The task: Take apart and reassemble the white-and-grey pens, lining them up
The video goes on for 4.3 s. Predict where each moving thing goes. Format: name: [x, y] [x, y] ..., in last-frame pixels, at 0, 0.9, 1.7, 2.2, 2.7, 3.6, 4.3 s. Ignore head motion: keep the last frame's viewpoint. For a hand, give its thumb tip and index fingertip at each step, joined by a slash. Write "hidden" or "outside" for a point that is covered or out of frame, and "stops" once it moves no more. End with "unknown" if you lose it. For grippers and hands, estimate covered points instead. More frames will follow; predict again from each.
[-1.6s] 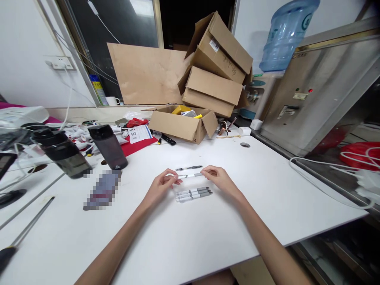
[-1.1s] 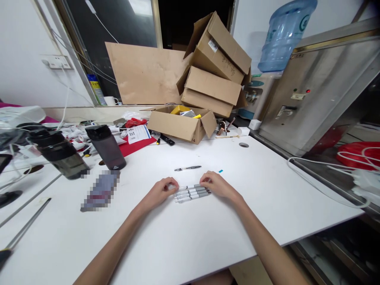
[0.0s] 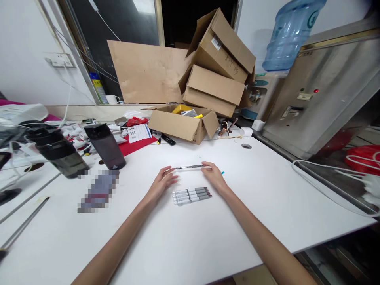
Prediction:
white-and-grey pen with translucent barrel: [189, 167] [187, 178] [186, 181] [185, 181] [184, 179] stops
left hand: [173, 171]/[172, 168] [182, 181]/[186, 182] [180, 179]/[184, 189] stops
right hand: [202, 168]/[201, 164] [198, 174]/[198, 182] [199, 180]/[196, 188] [195, 179]/[194, 188] [191, 180]/[189, 179] [192, 179]/[189, 178] [193, 178]/[193, 174]

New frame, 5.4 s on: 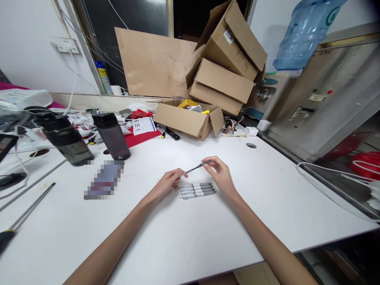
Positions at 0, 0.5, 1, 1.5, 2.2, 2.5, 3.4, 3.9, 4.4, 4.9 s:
white-and-grey pen with translucent barrel: [189, 171] [185, 171] [184, 173] [178, 170] [178, 170] [178, 170] [180, 172] [180, 172] [179, 170] [179, 169]
grey pen top section: [205, 163] [211, 159] [204, 175] [210, 169] [212, 164] [212, 164] [224, 170] [221, 171] [214, 166] [215, 167]
thin black ink refill: hidden [194, 167] [192, 171] [200, 162] [200, 158] [200, 157] [210, 157] [207, 160] [199, 160] [201, 162]
left hand: [184, 169]/[186, 179] [182, 168]/[184, 178] [183, 169]/[184, 178] [176, 166]/[179, 176] [176, 166]/[178, 176] [177, 167]/[179, 176] [179, 169]/[181, 178] [179, 169]/[181, 179] [177, 167]/[179, 177] [177, 165]/[179, 175]
right hand: [205, 164]/[204, 163] [213, 159]/[213, 158] [205, 165]/[203, 174] [211, 160]/[209, 167] [212, 160]/[211, 159] [212, 160]/[211, 159] [226, 152]/[221, 168] [223, 153]/[218, 169] [212, 161]/[210, 161] [212, 161]/[211, 160]

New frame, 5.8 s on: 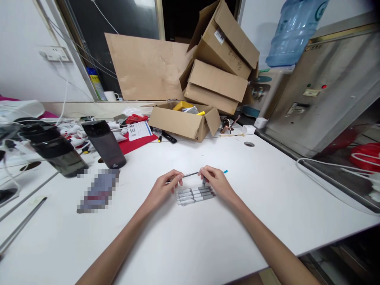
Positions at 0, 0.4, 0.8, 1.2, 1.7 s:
white-and-grey pen with translucent barrel: [180, 177] [180, 172] [181, 173] [187, 173] [190, 176]
grey pen top section: [204, 180] [207, 164] [206, 165] [204, 167] hidden
right hand: [202, 168]/[200, 178] [210, 162]/[209, 163] [210, 163]/[208, 163] [205, 167]/[203, 167] [199, 174]/[198, 174]

